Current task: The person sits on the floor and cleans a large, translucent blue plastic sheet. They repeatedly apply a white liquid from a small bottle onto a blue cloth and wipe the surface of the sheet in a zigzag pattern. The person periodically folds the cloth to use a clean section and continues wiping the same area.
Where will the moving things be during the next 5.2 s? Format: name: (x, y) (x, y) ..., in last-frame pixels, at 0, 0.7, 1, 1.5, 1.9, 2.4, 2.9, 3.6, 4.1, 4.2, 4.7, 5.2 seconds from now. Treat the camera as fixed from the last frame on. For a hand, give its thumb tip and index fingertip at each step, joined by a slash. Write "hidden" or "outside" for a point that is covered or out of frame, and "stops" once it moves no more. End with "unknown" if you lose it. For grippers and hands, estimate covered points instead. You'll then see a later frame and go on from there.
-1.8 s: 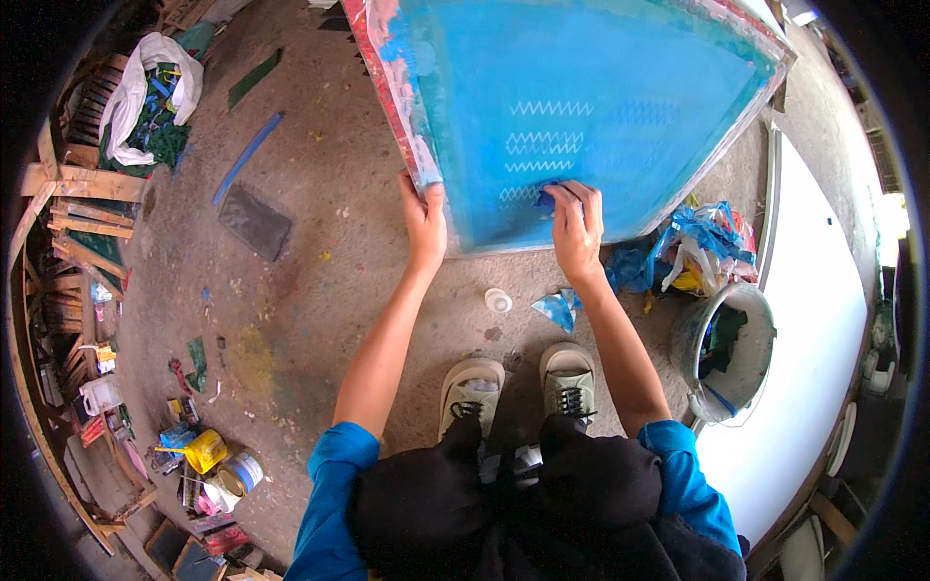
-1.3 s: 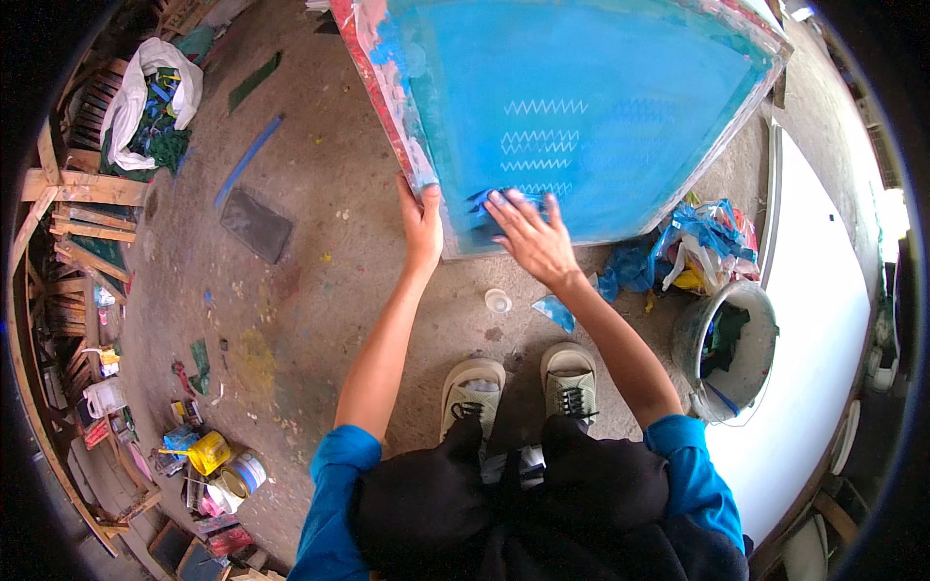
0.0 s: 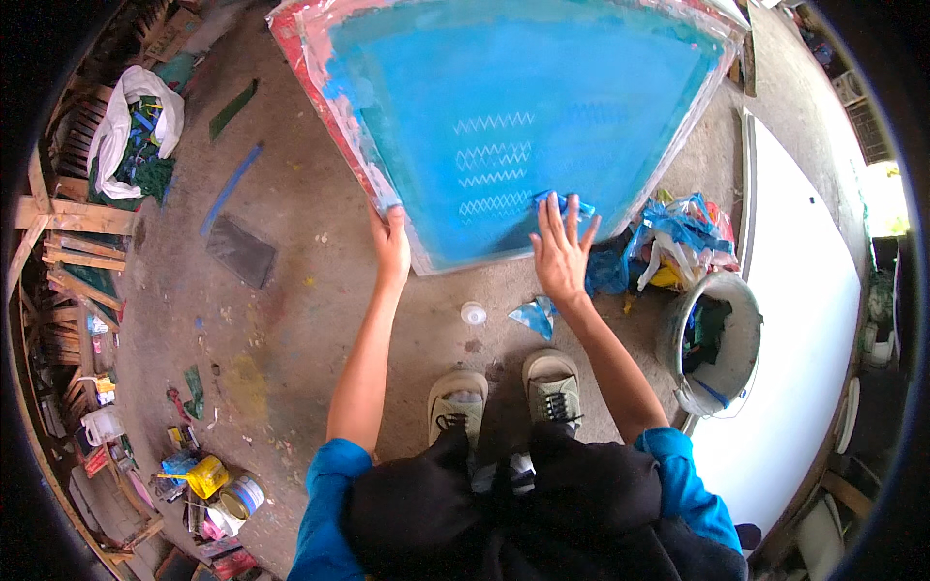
small dark blue cloth scrap: (559, 203) (533, 201) (561, 192) (576, 286) (572, 302) (552, 304) stops
bright blue cloth scrap: hidden hidden hidden (692, 316) (692, 316) (692, 316) (692, 316) (692, 316) (684, 311) (682, 309) (727, 335) (704, 325)
left hand: (385, 213)/(378, 202) (399, 205)/(392, 190) (406, 213)/(386, 195) (457, 268)/(447, 252) (530, 330)/(539, 314) (548, 310)/(547, 290) (557, 305)/(549, 278) (639, 301)/(639, 285) (673, 330)/(684, 295) (673, 329)/(682, 295) (721, 337)/(721, 313) (708, 316)/(695, 312)
right hand: (528, 233)/(537, 199) (522, 234)/(517, 198) (581, 218)/(567, 193) (590, 293)/(587, 273) (581, 312)/(590, 288) (591, 296)/(600, 276) (652, 265)/(661, 245) (715, 352)/(721, 339) (669, 320)/(681, 303) (667, 321)/(680, 304) (730, 330)/(739, 318) (701, 328)/(719, 307)

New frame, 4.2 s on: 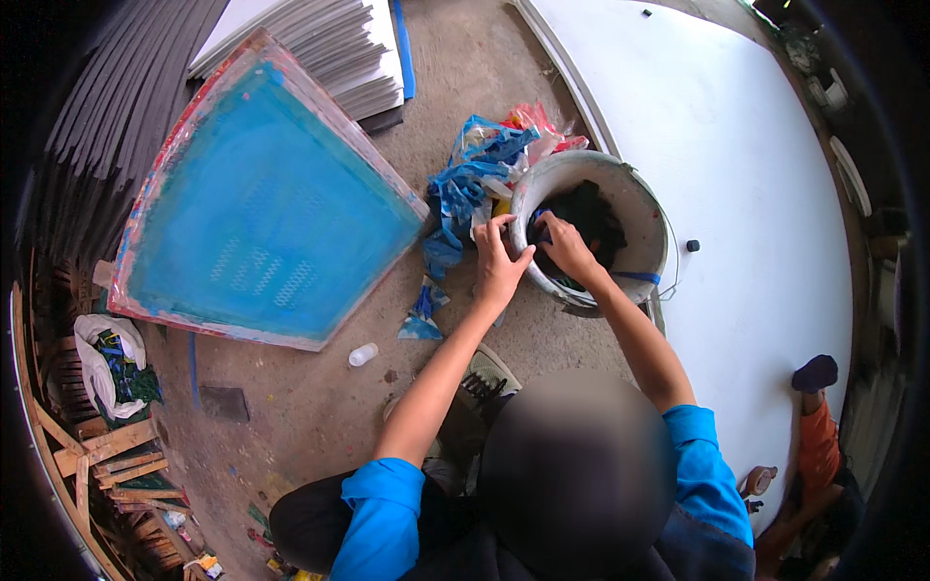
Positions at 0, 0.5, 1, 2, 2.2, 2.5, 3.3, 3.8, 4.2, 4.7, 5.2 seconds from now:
bright blue cloth scrap: (541, 222) (561, 222) (537, 230) (313, 331) (305, 321) (313, 304) (406, 313) (402, 315) (404, 316) (398, 319) (382, 318)
small white plastic bottle: (363, 354) (363, 354) (363, 354) (363, 354) (363, 354) (363, 354) (363, 354) (363, 354) (363, 354) (367, 342) (343, 321)
left hand: (533, 251)/(510, 217) (554, 229)/(540, 206) (534, 219)/(523, 225) (286, 329)/(293, 311) (279, 331)/(281, 312) (281, 326)/(280, 316) (404, 319)/(395, 301) (378, 320)/(367, 317) (362, 355)/(351, 340) (382, 349)/(363, 329) (367, 328)/(360, 306)
right hand: (543, 242)/(541, 218) (573, 210)/(580, 190) (540, 234)/(551, 198) (401, 284)/(392, 235) (314, 339)/(310, 305) (329, 289)/(337, 285) (408, 315)/(403, 310) (407, 310)/(405, 303) (422, 288)/(422, 272) (420, 287)/(419, 265) (387, 312)/(377, 289)

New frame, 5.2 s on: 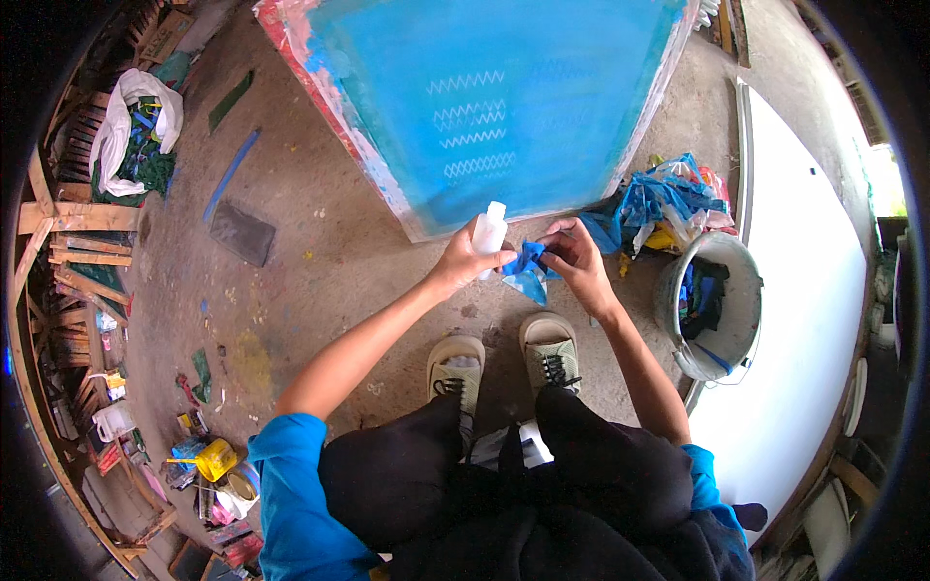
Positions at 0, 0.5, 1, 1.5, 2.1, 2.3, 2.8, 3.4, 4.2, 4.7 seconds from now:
bright blue cloth scrap: (527, 259) (526, 235) (428, 292) (464, 259) (490, 204) (491, 215) (496, 221) (507, 217) (537, 181) (535, 169)
small white plastic bottle: (488, 235) (459, 206) (299, 278) (323, 272) (433, 237) (449, 238) (455, 230) (449, 230) (461, 270) (461, 270)
left hand: (515, 259)/(506, 231) (506, 248)/(484, 190) (394, 291)/(347, 229) (385, 277)/(363, 227) (452, 251)/(417, 228) (461, 254)/(423, 233) (466, 249)/(431, 223) (456, 255)/(447, 214) (446, 272)/(435, 246) (375, 174)/(354, 162)
right hand: (541, 257)/(547, 231) (569, 227)/(568, 189) (429, 285)/(417, 231) (456, 222)/(455, 199) (495, 182)/(491, 175) (493, 189)/(487, 188) (502, 191)/(496, 190) (529, 198)/(524, 194) (549, 182)/(550, 179) (507, 207)/(513, 173)

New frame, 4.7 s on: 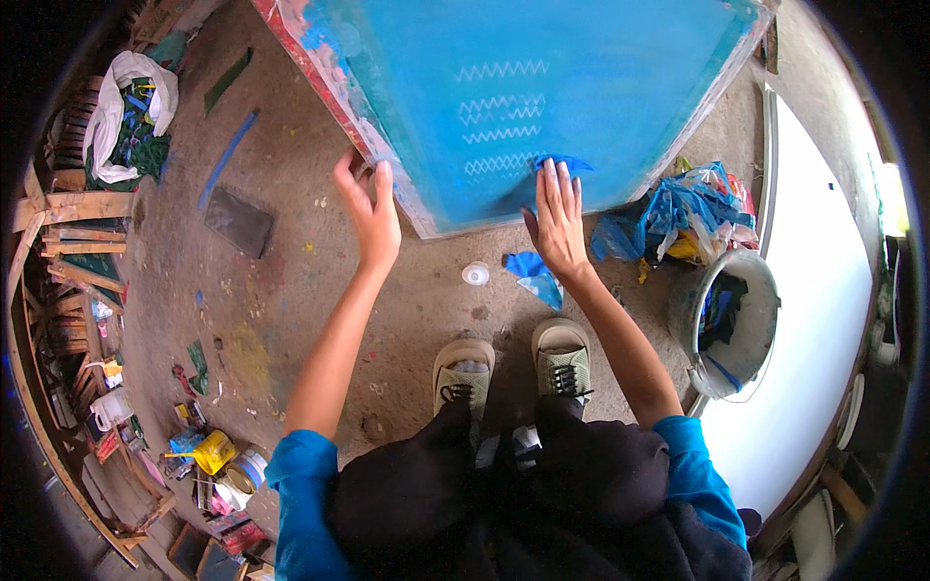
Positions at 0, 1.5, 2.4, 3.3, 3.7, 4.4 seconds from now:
bright blue cloth scrap: (561, 166) (456, 189) (553, 167) (478, 187) (508, 175) (508, 239)
left hand: (382, 166)/(358, 151) (390, 149)/(367, 133) (383, 153)/(348, 138) (386, 151)/(358, 136) stops
right hand: (527, 205)/(537, 169) (482, 229)/(455, 194) (537, 215)/(522, 181) (497, 226)/(473, 194) (514, 219)/(494, 184) (532, 268)/(526, 251)

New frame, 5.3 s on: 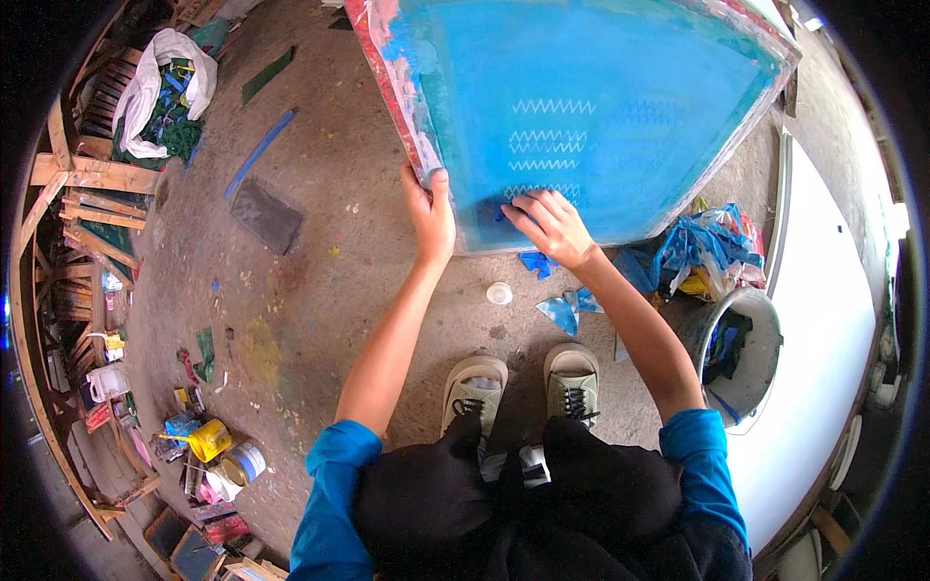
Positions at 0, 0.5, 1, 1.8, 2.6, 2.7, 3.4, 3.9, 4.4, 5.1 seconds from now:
small dark blue cloth scrap: (504, 214) (491, 216) (511, 262) (491, 214) (513, 203) (512, 203) (569, 200) (559, 204) (567, 193) (527, 201)
left hand: (439, 168)/(424, 152) (442, 173)/(409, 153) (465, 188)/(402, 162) (474, 205)/(413, 179) (483, 204)/(411, 181) (483, 204)/(411, 182) (481, 205)/(406, 183) (482, 204)/(406, 181) stops
right hand: (529, 231)/(507, 207) (515, 244)/(498, 211) (543, 281)/(526, 251) (514, 229)/(500, 214) (535, 215)/(526, 210) (528, 215)/(517, 211) (577, 205)/(578, 205) (571, 208)/(566, 206) (577, 200)/(573, 197) (534, 214)/(527, 208)

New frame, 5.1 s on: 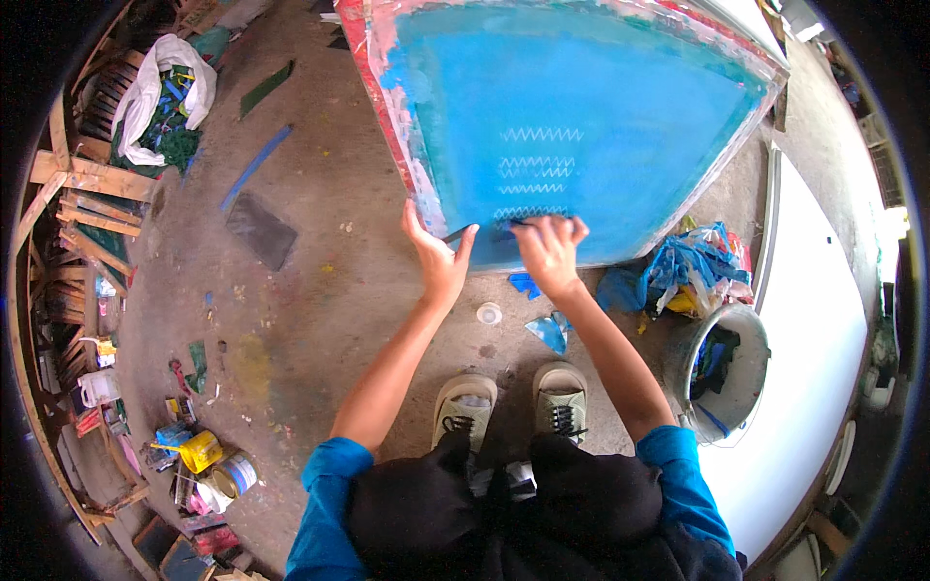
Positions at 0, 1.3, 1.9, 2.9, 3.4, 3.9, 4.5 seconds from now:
small dark blue cloth scrap: (516, 224) (561, 209) (588, 284) (567, 320) (579, 313) stops
bright blue cloth scrap: (523, 283) (523, 283) (523, 283) (523, 283) (525, 282) (576, 317) (603, 388)
left hand: (478, 226)/(406, 201) (478, 225)/(409, 198) (460, 245)/(410, 206) (458, 317)/(480, 293) (466, 320)/(484, 289) (535, 303)/(554, 259) (550, 359)/(561, 301)
right hand: (523, 236)/(516, 231) (572, 210)/(571, 211) (591, 291)/(595, 288) (574, 307)/(573, 301) (533, 286)/(536, 271) (585, 300)/(598, 281) (610, 337)/(613, 325)

